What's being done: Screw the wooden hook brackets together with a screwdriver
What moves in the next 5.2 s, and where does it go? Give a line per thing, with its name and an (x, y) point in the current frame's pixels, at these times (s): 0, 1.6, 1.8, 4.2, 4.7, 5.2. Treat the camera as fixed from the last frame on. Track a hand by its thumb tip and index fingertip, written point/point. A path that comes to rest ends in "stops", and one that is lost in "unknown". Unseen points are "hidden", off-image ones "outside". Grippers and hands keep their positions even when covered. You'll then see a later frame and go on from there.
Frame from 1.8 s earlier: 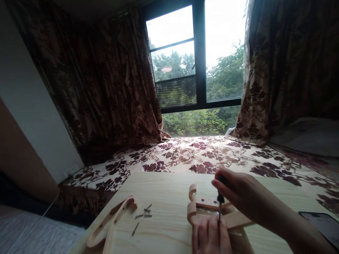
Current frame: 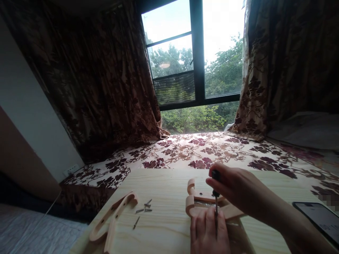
left hand: (223, 226)/(220, 211) (227, 229)/(222, 213) (236, 233)/(221, 213) unknown
right hand: (210, 179)/(215, 182) (215, 177)/(218, 181) (215, 180)/(221, 186) (213, 176)/(221, 184) (216, 178)/(225, 187) (215, 179)/(222, 188)

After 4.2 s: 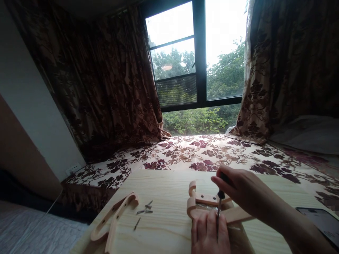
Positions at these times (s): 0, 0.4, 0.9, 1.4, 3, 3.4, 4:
screwdriver with black and green handle: (221, 194) (222, 195) (220, 195) (220, 196) (211, 212) (215, 213) (213, 215)
right hand: (214, 178)/(223, 186) (218, 181)/(226, 190) (217, 181)/(224, 191) (216, 182)/(220, 190) (209, 206)/(215, 212) (213, 207)/(220, 218) (212, 211)/(211, 212)

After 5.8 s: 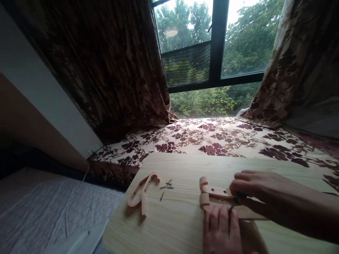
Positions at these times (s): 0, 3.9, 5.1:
left hand: (247, 232)/(234, 211) (194, 196)/(191, 184) (172, 191)/(172, 181)
right hand: (237, 196)/(241, 202) (233, 192)/(239, 201) (238, 188)/(244, 199)

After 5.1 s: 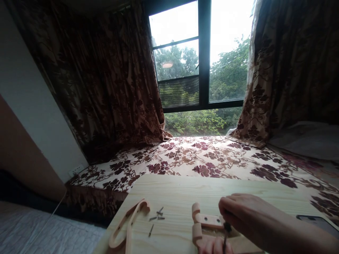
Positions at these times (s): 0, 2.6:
left hand: (165, 224)/(166, 210) (226, 246)/(229, 243)

